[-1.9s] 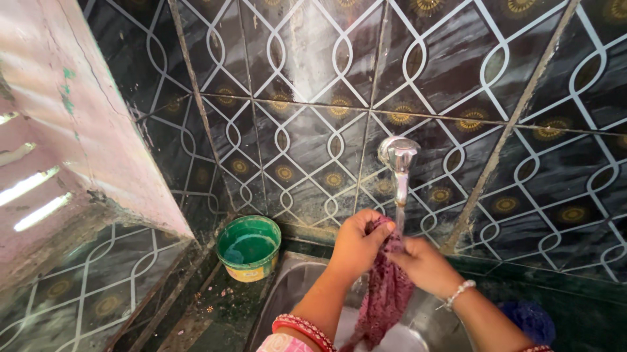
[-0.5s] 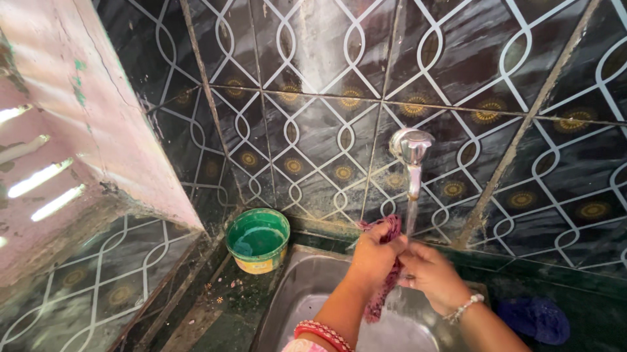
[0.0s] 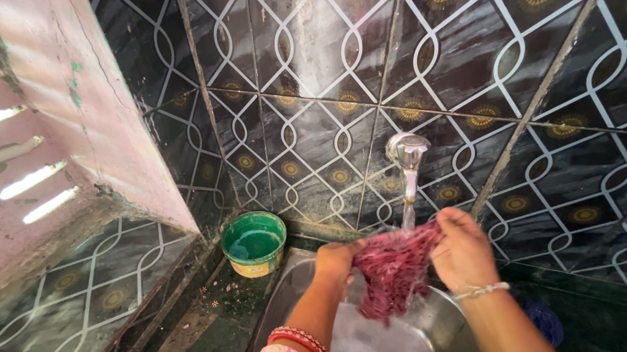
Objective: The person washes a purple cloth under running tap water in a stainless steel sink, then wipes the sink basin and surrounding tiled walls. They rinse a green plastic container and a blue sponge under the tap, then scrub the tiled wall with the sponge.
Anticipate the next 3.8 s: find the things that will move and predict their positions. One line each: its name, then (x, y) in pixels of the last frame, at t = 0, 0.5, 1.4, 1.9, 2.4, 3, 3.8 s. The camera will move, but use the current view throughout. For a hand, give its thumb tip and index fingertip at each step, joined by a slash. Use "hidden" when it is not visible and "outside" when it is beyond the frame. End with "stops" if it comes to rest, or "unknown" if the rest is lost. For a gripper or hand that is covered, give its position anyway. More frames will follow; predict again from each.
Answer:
purple cloth: (394, 269) (383, 282) (392, 245) (384, 268) (386, 269) (388, 270) hidden
left hand: (359, 243)/(356, 247) (399, 240)/(398, 240) (396, 242)/(391, 224) (375, 234)/(391, 250) (386, 248)/(404, 249) (382, 245)/(386, 250) (353, 249)/(374, 281)
right hand: (445, 216)/(447, 212) (394, 268)/(395, 232) (391, 270)/(392, 234) (389, 264)/(386, 245) (390, 259)/(393, 261) (429, 192)/(431, 168) (373, 140)/(405, 150)

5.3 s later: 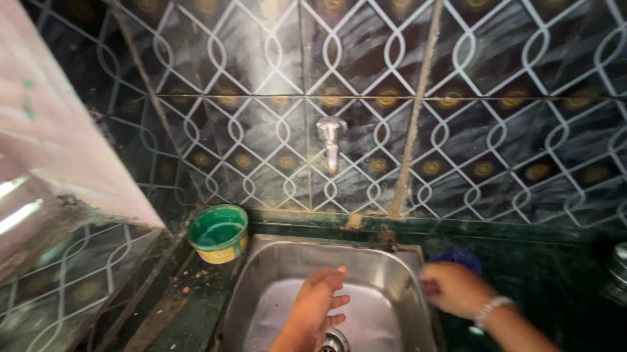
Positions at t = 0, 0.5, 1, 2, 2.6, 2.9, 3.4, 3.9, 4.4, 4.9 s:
purple cloth: (431, 287) hidden hidden hidden hidden hidden hidden (462, 294) hidden hidden
green plastic container with yellow label: (218, 234) (218, 234) (223, 240) (336, 235) (327, 227) (318, 222) (331, 229) (325, 233) (323, 231) (314, 229)
blue scrubbing sponge: (456, 262) (456, 262) (456, 262) (456, 262) (456, 262) (456, 262) (456, 262) (437, 261) (333, 219) (315, 191)
left hand: (342, 271)/(333, 270) (244, 282)/(246, 277) (215, 297)/(213, 293) (322, 236)/(324, 245) (313, 227)/(318, 237) (313, 222)/(320, 233) (321, 227)/(322, 239) (316, 229)/(319, 243) (317, 228)/(330, 237) (308, 226)/(319, 235)
right hand: (427, 297)/(427, 289) (284, 284)/(277, 259) (236, 258)/(238, 241) (314, 138)/(330, 119) (323, 139)/(327, 104) (323, 240)/(324, 214) (333, 192)/(334, 205) (439, 261)/(441, 250) (333, 252)/(329, 216) (319, 205)/(321, 194)

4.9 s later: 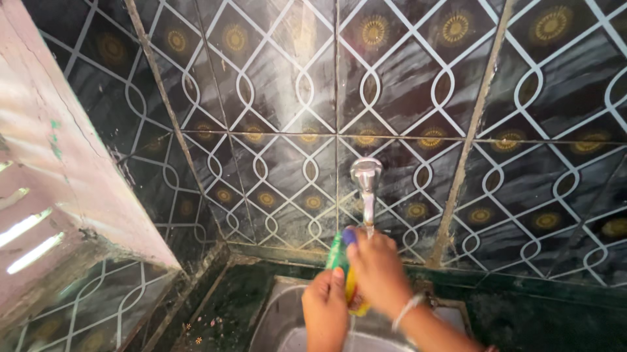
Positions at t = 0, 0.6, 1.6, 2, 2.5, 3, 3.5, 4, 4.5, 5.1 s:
green plastic container with yellow label: (345, 272) (361, 275) (341, 275) (349, 279) (352, 291) (356, 299) (341, 283) (347, 282) (354, 281) (361, 273)
blue scrubbing sponge: (351, 238) (356, 227) (335, 256) (348, 244) (364, 230) (330, 253) (347, 246) (360, 240) (375, 235) (377, 217)
left hand: (339, 270)/(351, 281) (339, 273)/(349, 288) (325, 244)/(338, 275) (332, 239)/(335, 271) (320, 239)/(341, 264) (323, 244)/(345, 263) (325, 247)/(326, 281) (312, 251)/(305, 283) (320, 252)/(315, 280) (343, 236)/(335, 257)
right hand: (352, 247)/(353, 233) (358, 233)/(356, 249) (344, 280)/(353, 243) (356, 265)/(362, 238) (356, 267)/(353, 257) (356, 267)/(355, 259) (347, 260)/(346, 253) (373, 234)/(370, 241) (379, 241)/(364, 243) (382, 222)/(392, 215)

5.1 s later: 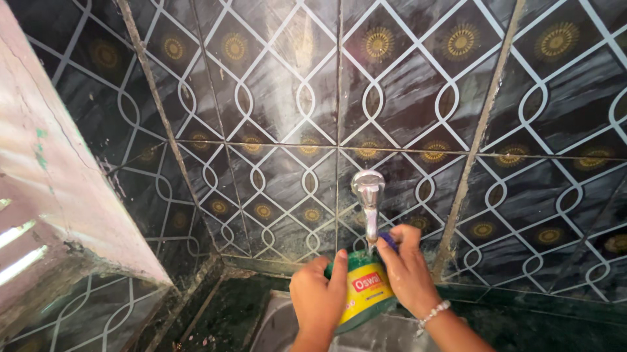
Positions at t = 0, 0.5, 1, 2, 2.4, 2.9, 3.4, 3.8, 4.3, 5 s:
green plastic container with yellow label: (361, 291) (362, 296) (359, 294) (357, 293) (355, 291) (354, 291) (355, 296) (346, 283) (351, 296) (369, 281)
blue scrubbing sponge: (387, 241) (367, 268) (385, 238) (359, 260) (389, 253) (367, 260) (385, 254) (388, 268) (369, 276) (390, 303)
left hand: (342, 252)/(334, 274) (342, 259)/(338, 283) (337, 259)/(330, 285) (332, 254)/(327, 279) (334, 254)/(327, 279) (323, 252)/(322, 280) (316, 262)/(324, 290) (329, 256)/(319, 291) (335, 262)/(321, 297) (335, 272)/(332, 279)
right hand: (382, 238)/(391, 230) (374, 267)/(368, 261) (382, 238)/(378, 228) (360, 264)/(352, 255) (380, 250)/(382, 241) (373, 263)/(356, 252) (375, 254)/(375, 242) (347, 302)/(353, 266) (356, 276)/(360, 253) (402, 255)/(370, 265)

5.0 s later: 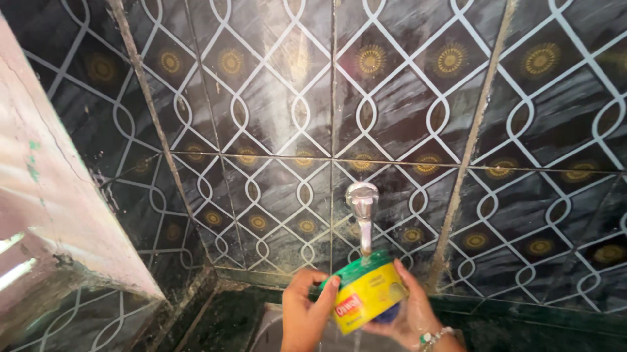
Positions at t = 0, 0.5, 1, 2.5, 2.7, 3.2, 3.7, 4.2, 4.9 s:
green plastic container with yellow label: (366, 291) (347, 311) (350, 325) (359, 291) (355, 288) (338, 282) (349, 293) (340, 295) (367, 284)
blue scrubbing sponge: (388, 314) (369, 272) (349, 295) (382, 310) (385, 284) (349, 288) (375, 308) (391, 322) (421, 319)
left hand: (332, 282)/(329, 289) (329, 268)/(335, 285) (319, 275)/(338, 290) (327, 284)/(331, 292) (343, 275)/(336, 294) (326, 267)/(328, 290) (335, 278)/(334, 291) (368, 321)/(341, 323) (379, 299)/(366, 302)
right hand: (399, 265)/(367, 275) (353, 297)/(351, 277) (353, 309)/(351, 290) (389, 260)/(369, 272) (381, 253)/(373, 251) (344, 318)/(344, 287) (371, 266)/(341, 276) (395, 297)/(394, 288) (415, 311)/(417, 306)

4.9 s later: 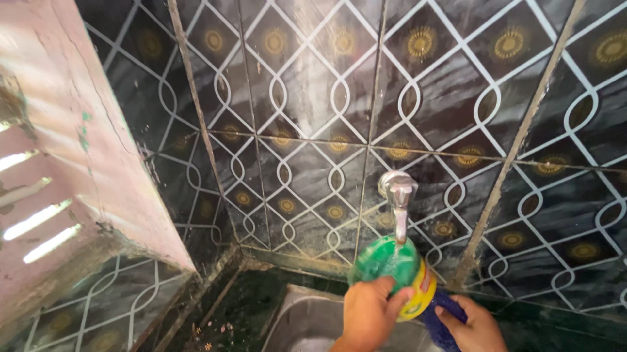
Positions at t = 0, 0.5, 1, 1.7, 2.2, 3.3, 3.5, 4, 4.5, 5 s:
green plastic container with yellow label: (394, 278) (378, 335) (325, 319) (231, 330) (108, 283) stops
blue scrubbing sponge: (443, 319) (445, 341) (383, 335) (351, 335) (349, 329) (351, 336) outside (350, 336) (380, 322) (423, 339)
left hand: (405, 294)/(390, 296) (340, 318)/(340, 337) (278, 320)/(300, 307) (237, 335)/(226, 341) (137, 303)/(129, 308) outside outside outside/(281, 312) (329, 331)/(312, 300) (394, 297)/(398, 300)
right hand: (437, 310)/(438, 305) (434, 323)/(432, 319) (382, 316)/(381, 309) (357, 344)/(359, 328) (356, 335)/(359, 323) (341, 319)/(349, 323) (310, 345)/(322, 348) (349, 320)/(354, 328) (388, 305)/(382, 307) (405, 324)/(408, 319)

